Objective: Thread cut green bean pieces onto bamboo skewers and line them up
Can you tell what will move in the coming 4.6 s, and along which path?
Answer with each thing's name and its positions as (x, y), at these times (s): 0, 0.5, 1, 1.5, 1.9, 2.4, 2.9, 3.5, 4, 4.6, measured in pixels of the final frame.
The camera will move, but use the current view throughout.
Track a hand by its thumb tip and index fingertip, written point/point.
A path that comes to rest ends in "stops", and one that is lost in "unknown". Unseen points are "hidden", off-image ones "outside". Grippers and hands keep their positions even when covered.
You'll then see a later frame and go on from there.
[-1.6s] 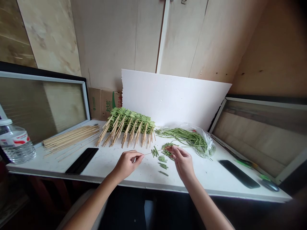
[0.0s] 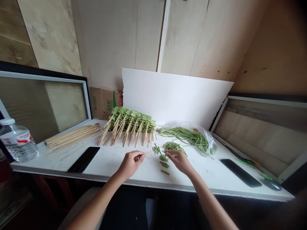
cut green bean piece: (165, 172) (166, 161) (172, 146) (172, 146) (171, 148) (171, 149) (171, 149) (170, 149) (171, 150) (175, 144)
right hand: (166, 154)/(166, 154) (165, 162)/(167, 164) (175, 147)/(171, 147) (174, 146)/(171, 147) (174, 147)/(171, 148) (173, 149)/(171, 148) (173, 148)/(170, 149) (172, 147)/(170, 148) (171, 147)/(169, 148) (176, 145)/(175, 143)

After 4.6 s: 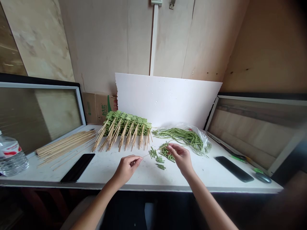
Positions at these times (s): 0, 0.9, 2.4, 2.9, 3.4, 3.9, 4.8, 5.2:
cut green bean piece: (168, 146) (167, 144) (166, 145) (160, 151) (159, 152) (152, 146) (154, 148) (156, 150)
cut green bean piece: hidden hidden hidden hidden (161, 167) (161, 167) (165, 149) (167, 147)
right hand: (170, 146)/(169, 144) (170, 145)/(167, 146) (169, 147)/(165, 147) (164, 150)/(161, 151) (161, 151)/(159, 152) (162, 162)/(162, 164) (167, 148)/(164, 149) (169, 147)/(166, 147)

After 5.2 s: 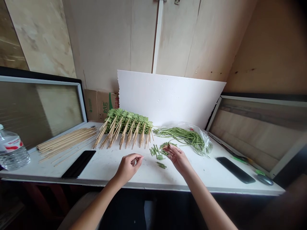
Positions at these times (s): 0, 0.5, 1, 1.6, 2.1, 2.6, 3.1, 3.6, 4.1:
cut green bean piece: (169, 146) (169, 146) (167, 147) (167, 148) (165, 148) (164, 149) (167, 146) (161, 152) (156, 146)
right hand: (170, 146)/(167, 146) (170, 146)/(168, 146) (169, 147)/(168, 146) (170, 146)/(168, 147) (169, 147)/(166, 146) (169, 147)/(166, 147) (169, 147)/(167, 146) (163, 151)/(162, 152) (163, 154)/(161, 154)

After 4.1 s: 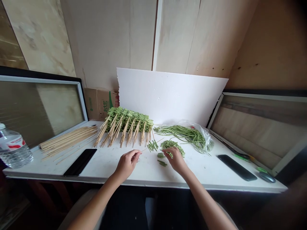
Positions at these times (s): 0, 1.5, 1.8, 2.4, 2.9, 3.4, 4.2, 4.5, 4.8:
bamboo skewer with bean pieces: (148, 148) (150, 153) (150, 153) (151, 154) (150, 153) (151, 154) (148, 151) stops
cut green bean piece: hidden (168, 144) (168, 145) (167, 147) (162, 147) (162, 147) (156, 146) (157, 146) hidden
cut green bean piece: hidden hidden hidden hidden hidden hidden (161, 160) (160, 159) (165, 147)
left hand: (140, 154)/(141, 155) (142, 157)/(144, 159) (142, 157)/(143, 159) (142, 157)/(144, 159) (142, 157)/(144, 160) (143, 159)/(145, 160) (140, 155)/(141, 157) stops
right hand: (163, 152)/(161, 152) (172, 143)/(168, 144) (171, 143)/(166, 145) (170, 145)/(167, 145) (168, 146)/(165, 146) (167, 146)/(164, 147) (161, 156)/(161, 159) (161, 159)/(160, 160) (166, 146)/(164, 146)

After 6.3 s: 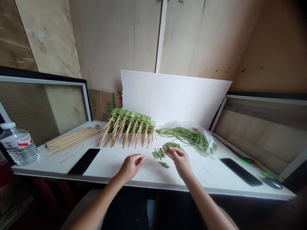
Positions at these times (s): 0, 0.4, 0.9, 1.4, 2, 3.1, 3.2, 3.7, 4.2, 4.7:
cut green bean piece: (164, 165) (164, 165) (163, 163) (169, 147) (170, 147) (170, 148) (170, 148) (170, 148) (168, 149) (167, 149)
right hand: (170, 148)/(167, 149) (168, 149)/(164, 149) (163, 163)/(163, 164) (172, 146)/(169, 148) stops

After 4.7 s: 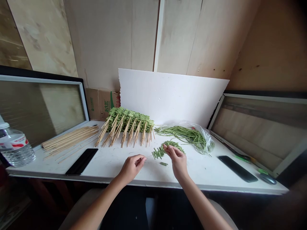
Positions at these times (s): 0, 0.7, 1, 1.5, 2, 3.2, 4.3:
cut green bean piece: (165, 148) (169, 146) (166, 145) (166, 147) (165, 148) (160, 144) hidden
cut green bean piece: (164, 164) (164, 164) (164, 164) (164, 164) (164, 164) (169, 149) (169, 146)

